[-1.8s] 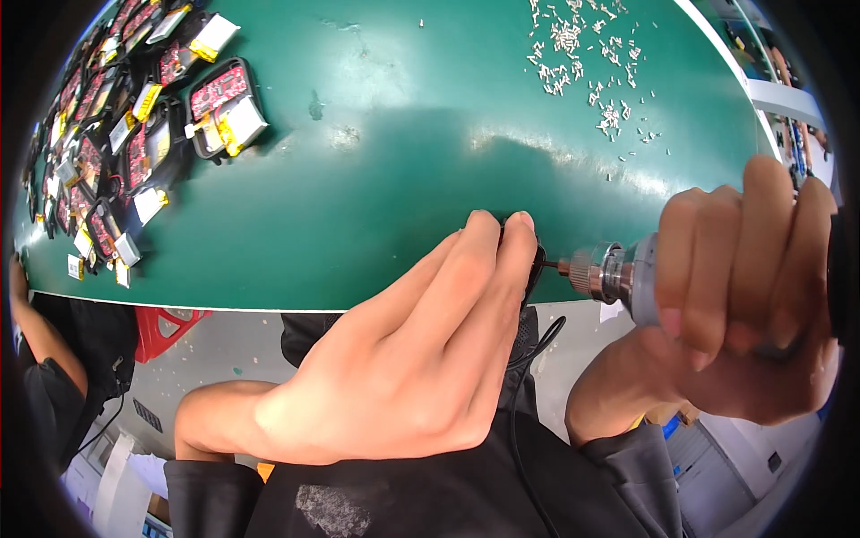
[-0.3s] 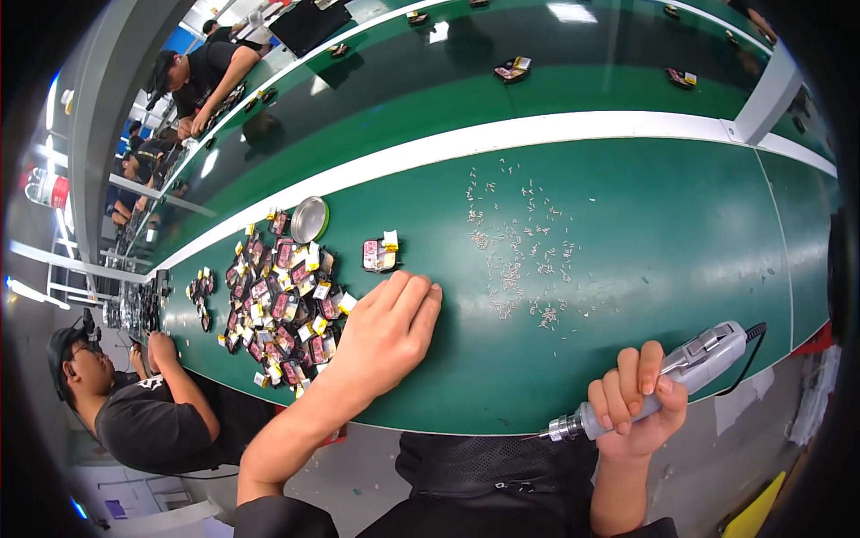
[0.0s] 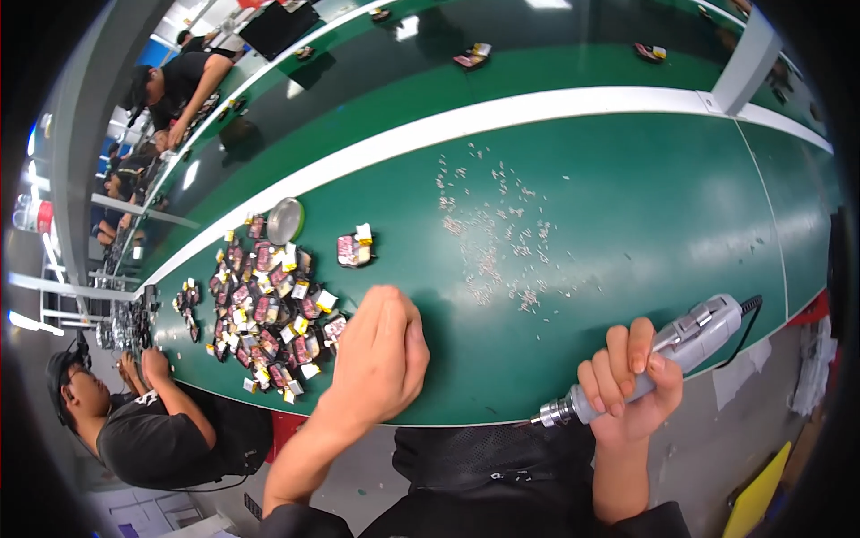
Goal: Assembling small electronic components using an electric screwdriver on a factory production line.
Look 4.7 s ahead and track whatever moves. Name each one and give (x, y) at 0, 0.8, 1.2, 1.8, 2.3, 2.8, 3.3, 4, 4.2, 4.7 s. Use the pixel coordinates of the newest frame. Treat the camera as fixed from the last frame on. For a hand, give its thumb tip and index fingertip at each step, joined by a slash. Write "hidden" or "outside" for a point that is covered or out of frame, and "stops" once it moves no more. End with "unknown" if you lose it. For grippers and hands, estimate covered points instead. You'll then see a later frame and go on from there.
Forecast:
grey electric screwdriver: (648, 363) (610, 406) (623, 382) (639, 356) (641, 351) (639, 354) (532, 442) (564, 430) (555, 403) (539, 385)
black module with red circuit board and battery: (472, 55) hidden hidden (422, 69) (425, 63) (450, 344) (467, 387) (470, 395) (474, 396) (484, 398)
left hand: (417, 324)/(413, 326) (475, 419)/(471, 417) (484, 395)/(490, 386) (436, 90)/(407, 76) (421, 75)/(416, 57) (422, 367)/(442, 328) (444, 397)/(456, 374) (437, 413)/(452, 391) (440, 411)/(450, 390) (446, 412)/(452, 393)
right hand: (659, 355)/(640, 368) (693, 385)/(667, 396) (691, 349)/(677, 362) (650, 338)/(633, 347) (638, 333)/(619, 344) (658, 330)/(637, 340) (499, 444)/(492, 440) (610, 444)/(581, 433) (611, 404)/(591, 401) (577, 377)/(567, 379)

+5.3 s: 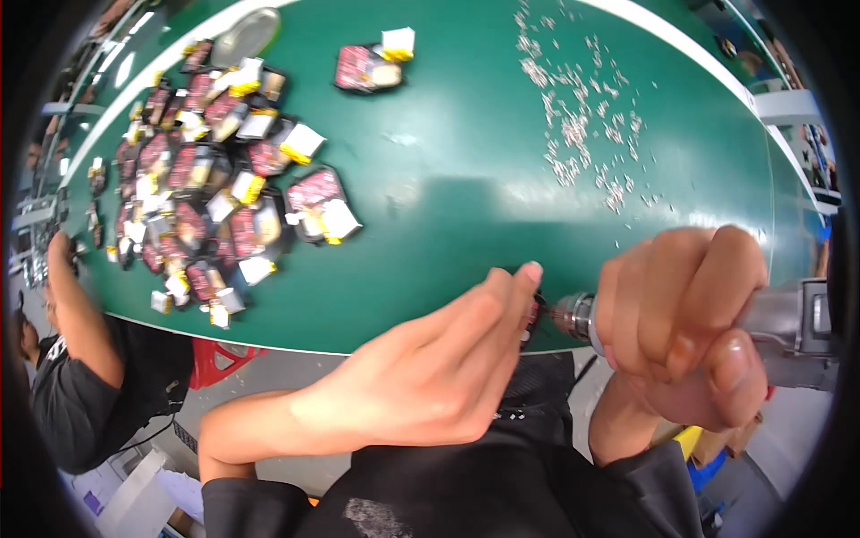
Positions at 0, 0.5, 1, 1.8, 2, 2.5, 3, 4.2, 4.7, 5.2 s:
grey electric screwdriver: (712, 330) (728, 330) (697, 313) (711, 318) (706, 318) (719, 357) (722, 355) (700, 304) (686, 344) (586, 390)
black module with red circuit board and battery: outside outside outside outside outside hidden hidden outside (520, 291) (511, 318)
left hand: (483, 340)/(501, 306) (190, 218)/(173, 158) (486, 113)/(507, 81) (481, 99)/(488, 89) (494, 215)/(503, 207) (545, 350)/(556, 351) (553, 347)/(552, 345) outside (441, 312)/(477, 262) (458, 333)/(487, 301)
right hand: (739, 350)/(704, 345) (743, 341)/(726, 337) (694, 313)/(683, 312) (692, 327)/(685, 329) (705, 317)/(695, 321) (779, 351)/(769, 341) (775, 352)/(764, 346) (697, 300)/(682, 297) (691, 341)/(679, 340) (548, 398)/(537, 390)

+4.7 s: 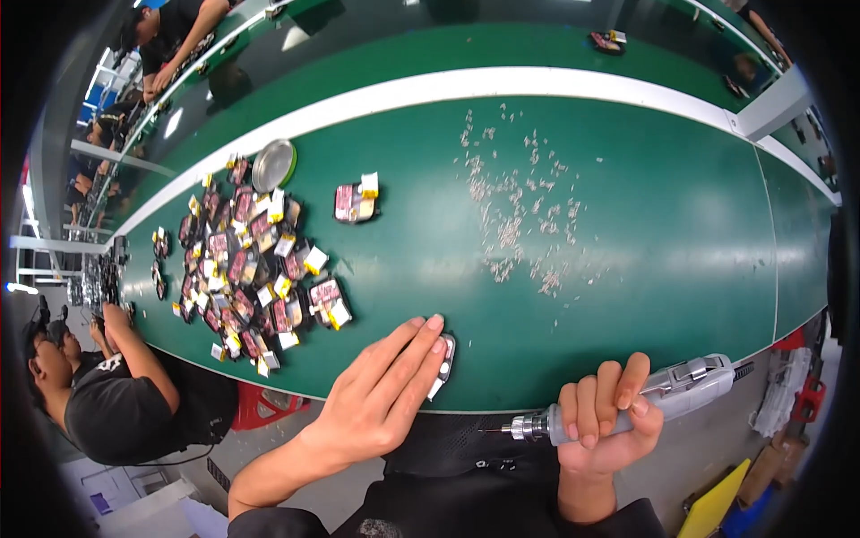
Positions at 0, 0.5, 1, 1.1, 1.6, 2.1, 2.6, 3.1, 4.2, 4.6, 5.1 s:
grey electric screwdriver: (632, 402) (519, 440) (516, 437) (526, 436) (556, 397) (514, 386) (525, 400) (644, 378) (656, 374) stops
black module with red circuit board and battery: (442, 360) (448, 380) (445, 386) (443, 386) (452, 386) (455, 386) (442, 388) hidden hidden hidden hidden
left hand: (414, 374)/(435, 337) (427, 390)/(442, 367) (421, 404)/(433, 376) (414, 406)/(431, 376) (415, 406)/(432, 383) (423, 398)/(431, 379) (414, 407)/(427, 373) (222, 265)/(212, 231) (462, 224)/(427, 138) unknown
right hand: (637, 399)/(624, 398) (485, 444)/(479, 437) (488, 438)/(482, 429) (520, 444)/(508, 433) (621, 402)/(595, 395) (538, 398)/(541, 406) (520, 439)/(529, 413) (650, 367)/(631, 370) (645, 382)/(628, 385) stops

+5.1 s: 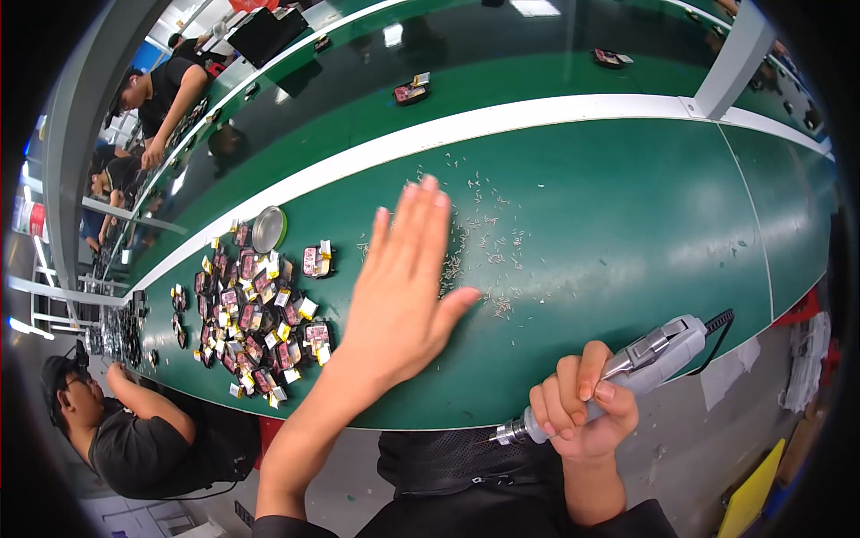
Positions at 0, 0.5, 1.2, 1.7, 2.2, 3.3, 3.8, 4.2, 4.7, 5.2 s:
grey electric screwdriver: (615, 378) (606, 382) (599, 391) (598, 410) (571, 430) (592, 379) (594, 374) (607, 381) (528, 448) (509, 449)
black module with red circuit board and battery: (411, 90) (411, 90) (411, 90) (411, 90) (411, 90) (411, 90) (331, 127) (417, 336) (452, 395) (456, 404)
left hand: (463, 286)/(438, 195) (277, 233)/(335, 226) (418, 383)/(433, 356) (435, 418)/(429, 419) (421, 433)/(437, 440) (306, 218)/(303, 192) (328, 135)/(321, 116) (393, 347)/(415, 300) (428, 409)/(436, 376) (430, 416)/(438, 390)
right hand: (606, 384)/(590, 392) (609, 384)/(592, 389) (618, 371)/(602, 382) (644, 381)/(629, 389) (637, 417)/(625, 412) (624, 349)/(609, 354) (600, 354)/(589, 365) (609, 375)/(597, 378) (507, 447)/(499, 445) (475, 450)/(472, 442)

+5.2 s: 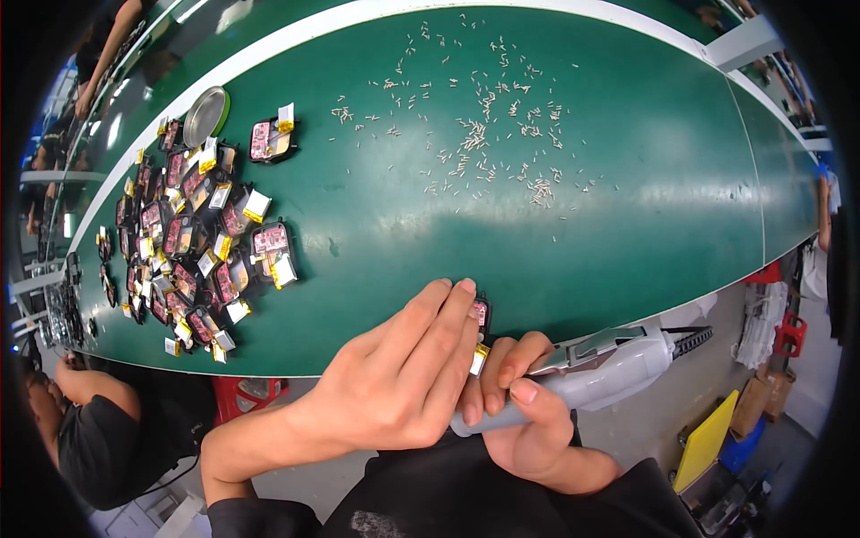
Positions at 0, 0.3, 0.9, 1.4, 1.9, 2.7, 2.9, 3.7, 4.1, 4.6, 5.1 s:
grey electric screwdriver: (564, 382) (665, 367) (635, 285) (618, 269) (619, 288) (636, 277) (649, 283) (654, 279) (668, 327) (655, 351) (660, 358)
left hand: (441, 348)/(456, 309) (435, 348)/(455, 315) (444, 341)/(454, 318) (451, 351)/(453, 315) (450, 345)/(452, 306) (197, 245)/(174, 207) (306, 188)/(300, 149) (385, 304)/(386, 312) (443, 337)/(451, 328) (452, 371)/(465, 371) (460, 376)/(462, 376)
right hand: (520, 388)/(510, 377) (719, 384)/(674, 373) (728, 272)/(685, 288) (706, 246)/(676, 262) (661, 312)/(643, 315) (652, 262)/(631, 272) (651, 275)/(632, 283) (662, 275)/(644, 281) (721, 302)/(709, 306) (740, 320)/(721, 315) (744, 336)/(725, 328)

